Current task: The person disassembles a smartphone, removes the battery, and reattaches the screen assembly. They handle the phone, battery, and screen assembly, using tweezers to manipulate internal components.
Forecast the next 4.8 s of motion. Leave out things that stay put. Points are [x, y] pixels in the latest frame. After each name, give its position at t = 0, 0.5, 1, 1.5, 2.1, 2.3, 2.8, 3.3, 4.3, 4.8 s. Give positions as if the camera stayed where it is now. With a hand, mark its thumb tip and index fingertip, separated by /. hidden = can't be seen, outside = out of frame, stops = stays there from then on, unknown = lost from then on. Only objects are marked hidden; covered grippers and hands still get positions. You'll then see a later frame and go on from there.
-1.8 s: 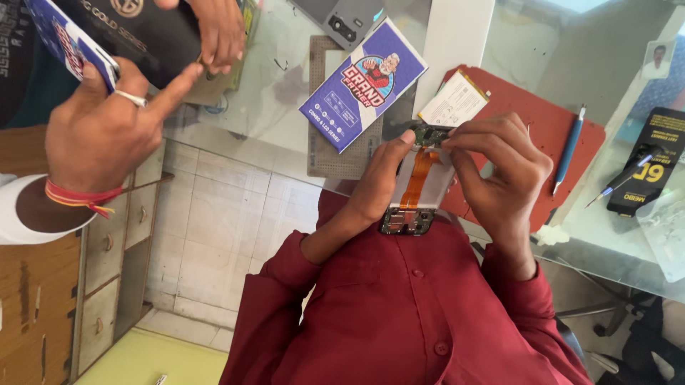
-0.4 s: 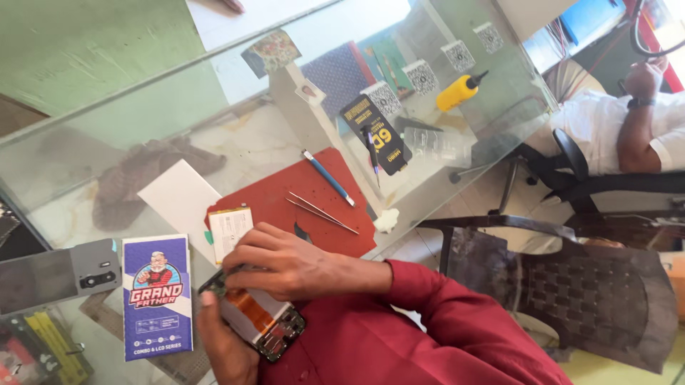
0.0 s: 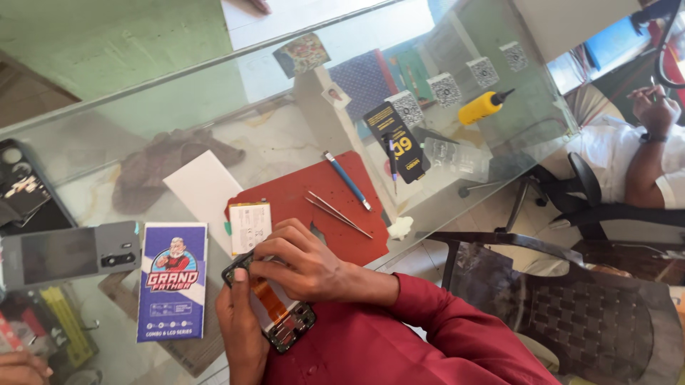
opened smartphone with orange flex cable: [270, 301] [273, 297] [280, 289] [279, 288] [279, 287] [279, 288] [287, 282] [288, 283] [288, 284] [283, 286]
left hand: [236, 273]/[261, 266] [247, 270]/[271, 271] [262, 262]/[277, 255] [260, 257]/[279, 252] [257, 257]/[278, 255] [258, 256]/[278, 253] [261, 257]/[281, 254] [260, 266]/[285, 259] [266, 267]/[282, 269] [256, 265]/[278, 268]
right hand: [263, 270]/[253, 266] [269, 271]/[261, 265] [274, 253]/[271, 263] [270, 254]/[268, 262] [269, 252]/[266, 260] [271, 252]/[270, 257] [275, 245]/[267, 233] [280, 245]/[273, 234] [277, 247]/[265, 247] [271, 266]/[253, 251]

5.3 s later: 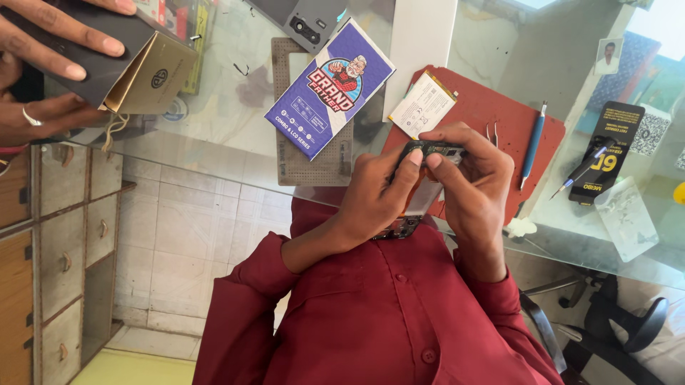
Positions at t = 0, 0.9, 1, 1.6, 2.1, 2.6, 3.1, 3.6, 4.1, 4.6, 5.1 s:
opened smartphone with orange flex cable: [416, 189] [418, 190] [418, 191] [425, 198] [419, 197] [412, 194] [418, 205] [423, 222] [432, 241] [435, 244] [428, 239]
left hand: [418, 156]/[419, 173] [419, 156]/[418, 175] [419, 157]/[418, 176] [420, 184]/[421, 192] [408, 165]/[420, 175] [403, 154]/[410, 175] [407, 153]/[423, 173] [420, 184]/[424, 197] [422, 230]/[416, 231] [423, 238]/[422, 239] [414, 232]/[404, 237]
right hand: [430, 158]/[428, 140] [432, 165]/[432, 142] [427, 167]/[431, 144] [431, 186]/[435, 168] [439, 167]/[441, 150] [435, 157]/[435, 139] [448, 159]/[451, 141] [461, 183]/[464, 169] [459, 227]/[459, 200] [466, 237]/[445, 217] [499, 241]/[439, 215]

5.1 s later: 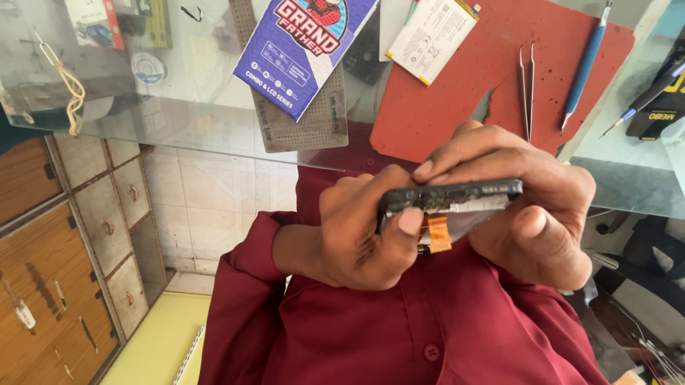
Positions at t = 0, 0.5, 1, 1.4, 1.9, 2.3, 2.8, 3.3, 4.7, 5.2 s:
opened smartphone with orange flex cable: [439, 214] [435, 199] [430, 188] [428, 179] [436, 173] [438, 183] [432, 188] [430, 191] [442, 189] [439, 189]
left hand: [420, 208]/[411, 208] [413, 175]/[411, 189] [420, 152]/[435, 147] [415, 141]/[433, 136] [434, 145]/[442, 148] [446, 160]/[439, 162] [436, 164]/[429, 173] [433, 167]/[420, 178] [431, 181]/[423, 191] [427, 176]/[422, 186]
right hand: [530, 219]/[453, 182] [525, 164]/[450, 152] [489, 124]/[468, 109] [462, 131]/[458, 105] [468, 125]/[469, 115] [469, 143]/[471, 125] [494, 169]/[464, 127] [484, 174]/[462, 124] [467, 163]/[466, 148] [469, 173]/[467, 143]

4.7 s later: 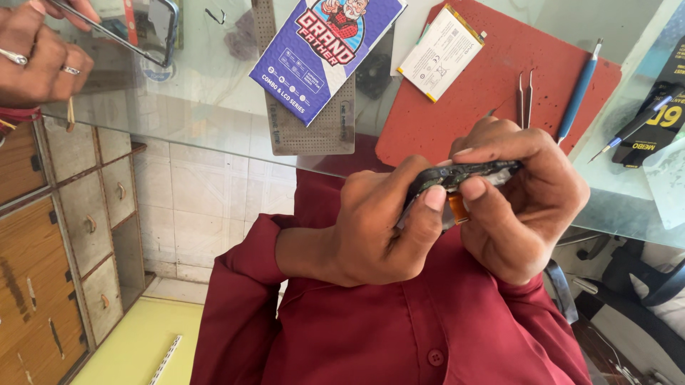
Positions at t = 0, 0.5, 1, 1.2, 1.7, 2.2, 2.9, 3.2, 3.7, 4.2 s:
opened smartphone with orange flex cable: [446, 200] [444, 200] [441, 192] [441, 192] [444, 191] [439, 185] [444, 190] [457, 191] [461, 188] [487, 171]
left hand: [438, 191]/[428, 201] [434, 187]/[427, 196] [434, 167]/[434, 174] [425, 168]/[433, 171] [427, 168]/[426, 185] [428, 160]/[439, 159] [455, 182]/[444, 173] [460, 189]/[445, 184] [464, 190]/[449, 180] [488, 188]/[476, 168]
right hand: [472, 177]/[470, 163] [473, 187]/[472, 158] [467, 166]/[470, 152] [465, 168]/[469, 151] [466, 167]/[471, 155] [473, 164]/[473, 133] [468, 187]/[494, 147] [483, 180]/[505, 158] [487, 170]/[505, 142] [529, 165]/[515, 134]

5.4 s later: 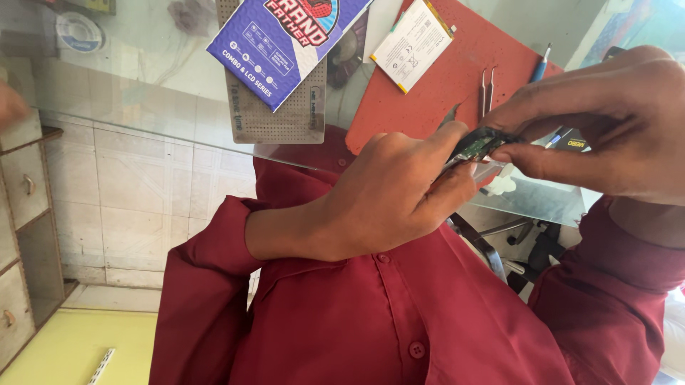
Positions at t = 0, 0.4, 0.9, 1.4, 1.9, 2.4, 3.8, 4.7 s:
opened smartphone with orange flex cable: [467, 160] [467, 160] [436, 168] [431, 184] [405, 168] [409, 167] [405, 164] [402, 161]
left hand: [480, 177]/[461, 157] [481, 177]/[455, 161] [439, 165]/[434, 152] [435, 189]/[427, 166] [406, 141]/[414, 108] [397, 142]/[412, 96] [397, 140]/[414, 94] [384, 157]/[398, 93]
right hand: [511, 151]/[493, 126] [514, 149]/[492, 128] [475, 159]/[495, 102] [466, 160]/[481, 132] [424, 142]/[445, 116] [426, 156]/[446, 150] [421, 137]/[441, 144] [422, 139]/[419, 127]

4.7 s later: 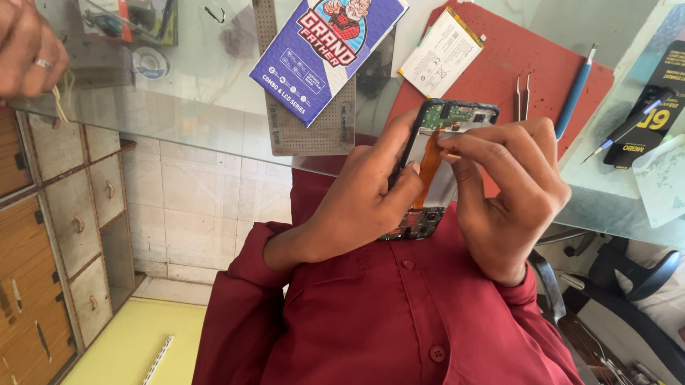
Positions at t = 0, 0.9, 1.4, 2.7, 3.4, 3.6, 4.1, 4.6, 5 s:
opened smartphone with orange flex cable: [433, 171] [433, 168] [433, 169] [435, 169] [431, 175] [432, 177] [437, 165] [439, 165] [455, 184]
left hand: [416, 167]/[429, 105] [424, 163]/[435, 108] [427, 152]/[441, 115] [437, 166]/[440, 116] [444, 156]/[444, 144] [443, 156]/[445, 150] [444, 146]/[446, 131] [443, 150]/[443, 136] [456, 182]/[427, 189]
right hand: [453, 149]/[449, 138] [447, 146]/[470, 134] [449, 142]/[465, 144] [450, 139]/[467, 142] [457, 152]/[472, 144] [474, 154]/[484, 147] [435, 165]/[463, 128] [436, 159]/[451, 137] [496, 178]/[518, 132]

